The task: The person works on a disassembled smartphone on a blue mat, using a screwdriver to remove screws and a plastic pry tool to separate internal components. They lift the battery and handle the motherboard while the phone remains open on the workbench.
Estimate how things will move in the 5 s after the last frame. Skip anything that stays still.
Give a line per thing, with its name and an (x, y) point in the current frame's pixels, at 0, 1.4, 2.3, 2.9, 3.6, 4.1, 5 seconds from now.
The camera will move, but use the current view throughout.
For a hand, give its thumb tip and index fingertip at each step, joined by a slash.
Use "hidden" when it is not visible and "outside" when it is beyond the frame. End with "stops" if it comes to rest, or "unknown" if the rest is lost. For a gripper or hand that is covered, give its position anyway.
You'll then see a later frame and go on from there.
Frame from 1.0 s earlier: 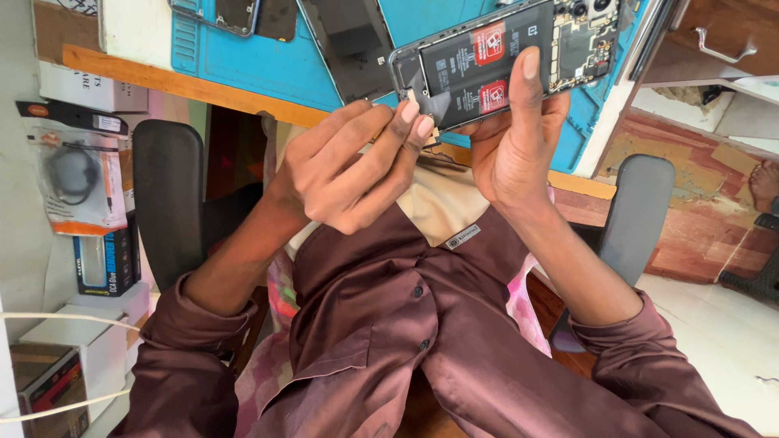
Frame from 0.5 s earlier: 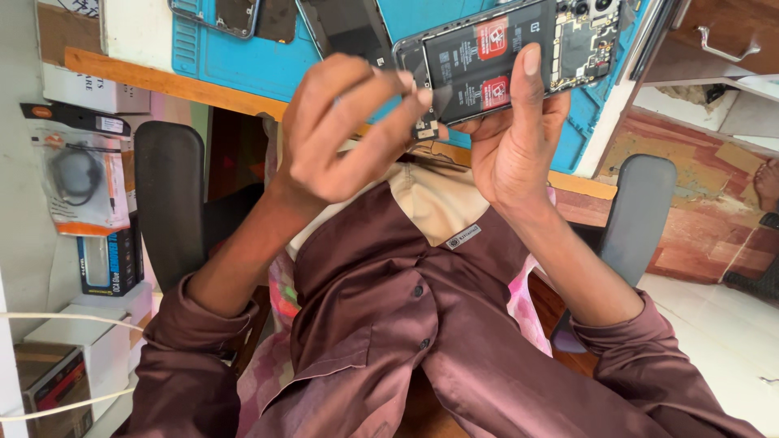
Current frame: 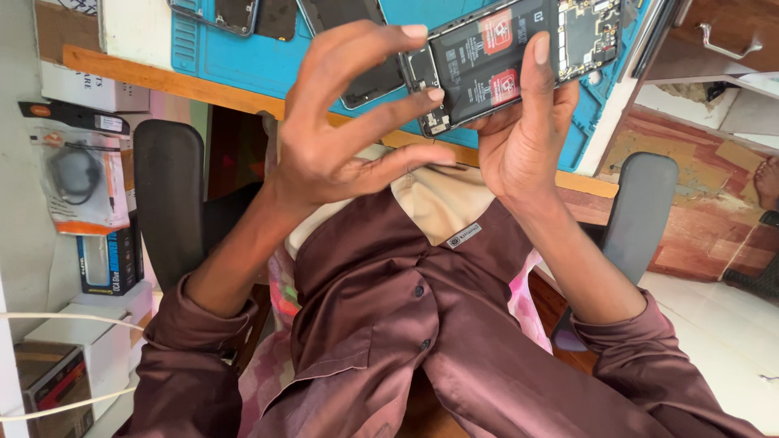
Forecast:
opened smartphone with red-labelled battery: (511, 56) (374, 34) (392, 38) (392, 36) (383, 29) (282, 13) (327, 16)
small black phone speaker module: (417, 67) (418, 103) (426, 103) (455, 89) (461, 71) (402, 77) (396, 84)
left hand: (447, 156)/(434, 82) (391, 111)/outside (406, 115)/outside (398, 118)/outside (385, 117)/outside (267, 36)/outside (277, 5)/outside
right hand: (547, 55)/(526, 36) (419, 116)/(434, 84) (426, 111)/(422, 98) (453, 96)/(445, 82) (491, 66)/(469, 61) (454, 65)/(453, 54) (419, 90)/(412, 68)

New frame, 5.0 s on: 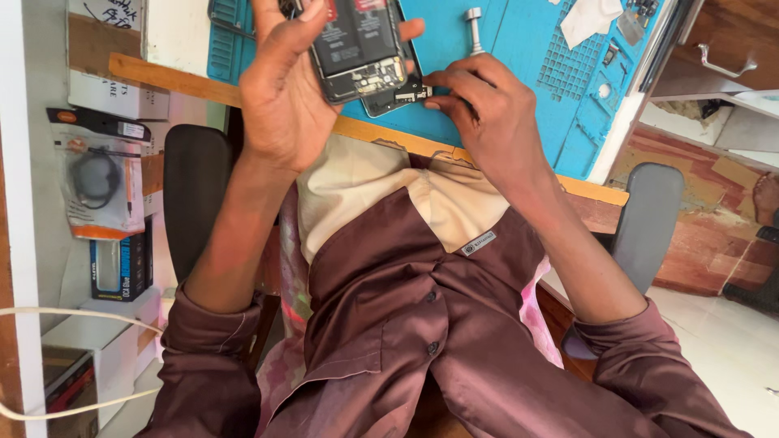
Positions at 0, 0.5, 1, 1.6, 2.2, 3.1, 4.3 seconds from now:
opened smartphone with red-labelled battery: (354, 24) (399, 37) (430, 70) (415, 93) (409, 112) (497, 46) (496, 39)
left hand: (309, 13)/outside (360, 43)/outside (447, 105)/outside (422, 90)/(433, 67) (417, 85)/(422, 77) (460, 148)/(462, 131) (443, 140)/(458, 129)
right hand: (437, 97)/(431, 76) (469, 86)/(462, 62) (453, 98)/(439, 79) (433, 130)/(435, 80) (423, 143)/(433, 88) (498, 78)/(515, 43) (485, 88)/(542, 37)

